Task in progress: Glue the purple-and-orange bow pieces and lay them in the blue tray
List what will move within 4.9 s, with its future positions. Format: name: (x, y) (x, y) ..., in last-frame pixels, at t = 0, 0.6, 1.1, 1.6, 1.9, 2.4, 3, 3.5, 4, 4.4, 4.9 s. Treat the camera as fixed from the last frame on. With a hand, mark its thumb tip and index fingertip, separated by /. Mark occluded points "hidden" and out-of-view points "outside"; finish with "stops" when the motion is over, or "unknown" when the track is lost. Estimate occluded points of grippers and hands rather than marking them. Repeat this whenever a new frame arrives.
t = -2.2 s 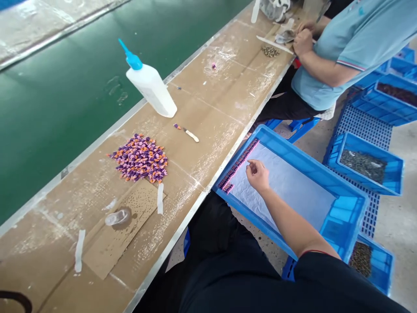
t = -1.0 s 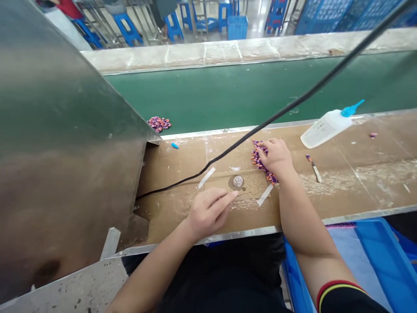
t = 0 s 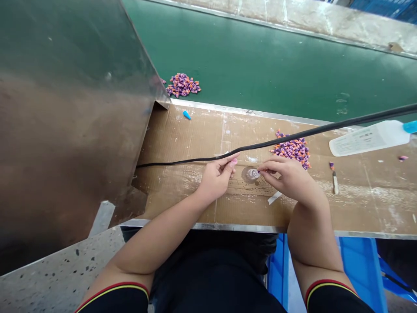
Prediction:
small pink plastic piece: (234, 162) (236, 162) (237, 163) (242, 163) (242, 164) (240, 163) (243, 164) (244, 165) (245, 165) (248, 165) (235, 174)
purple-and-orange bow piece: (258, 171) (258, 171) (260, 172) (253, 164) (247, 165) (243, 165) (244, 165) (245, 166) (245, 166) (247, 166) hidden
left hand: (239, 163)/(242, 155) (239, 163)/(243, 154) (243, 164)/(242, 161) (243, 164)/(242, 161) (242, 163)/(239, 163) (241, 164)/(238, 161) (241, 167)/(242, 163) (242, 171)/(245, 165) (243, 172)/(245, 164) (246, 171)/(250, 164) (218, 155)/(227, 154)
right hand: (262, 171)/(255, 173) (259, 172)/(255, 174) (261, 171)/(256, 174) (248, 167)/(246, 164) (247, 168)/(244, 166) (245, 167)/(241, 166) (245, 167)/(241, 167) (247, 169)/(243, 169) (247, 169)/(243, 167) (249, 167)/(245, 167) (230, 175)/(229, 179)

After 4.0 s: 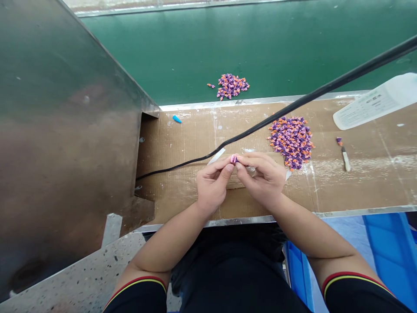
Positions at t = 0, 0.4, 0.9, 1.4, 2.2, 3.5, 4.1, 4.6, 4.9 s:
small pink plastic piece: (233, 159) (235, 159) (226, 170) (219, 178) (219, 178) (219, 178) (219, 178) (225, 178) (225, 183)
small heap of purple-and-orange bow pieces: (232, 86) (232, 86) (232, 86) (243, 83) (246, 93) (270, 126) (267, 129) hidden hidden
purple-and-orange bow piece: (211, 86) (211, 86) (211, 86) (211, 86) (211, 86) (262, 107) hidden hidden hidden
left hand: (233, 166)/(235, 158) (236, 166)/(238, 157) (203, 155)/(216, 152) (204, 168)/(210, 160) (207, 173)/(209, 166) (207, 169)/(211, 166) (178, 161)/(192, 156) (177, 162)/(196, 159) (179, 162)/(200, 160)
right hand: (237, 162)/(232, 162) (239, 160)/(235, 161) (227, 171)/(228, 174) (240, 96)/(251, 71) (244, 93)/(243, 97) (280, 105)/(280, 109) (271, 112)/(267, 114) (227, 174)/(232, 173) (229, 177)/(229, 179)

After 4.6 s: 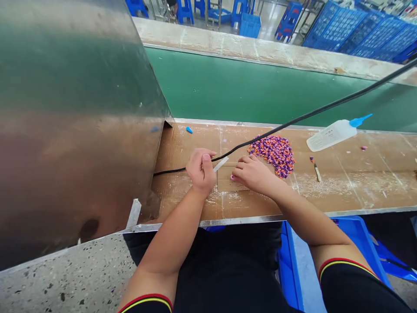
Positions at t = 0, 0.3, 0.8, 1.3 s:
right hand: (231, 177)/(234, 178) (233, 180)/(232, 182) (231, 180)/(233, 184) (236, 188)/(239, 191)

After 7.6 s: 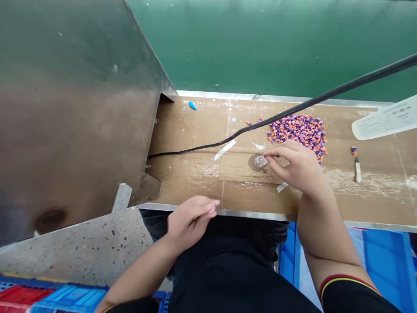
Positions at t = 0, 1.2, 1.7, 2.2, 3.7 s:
purple-and-orange bow piece: (264, 157) (249, 160) (243, 157) (243, 156) (250, 156)
right hand: (267, 156)/(262, 159) (253, 160)/(247, 160) (244, 160)/(239, 158) (243, 157)/(240, 156) (250, 159)/(250, 157)

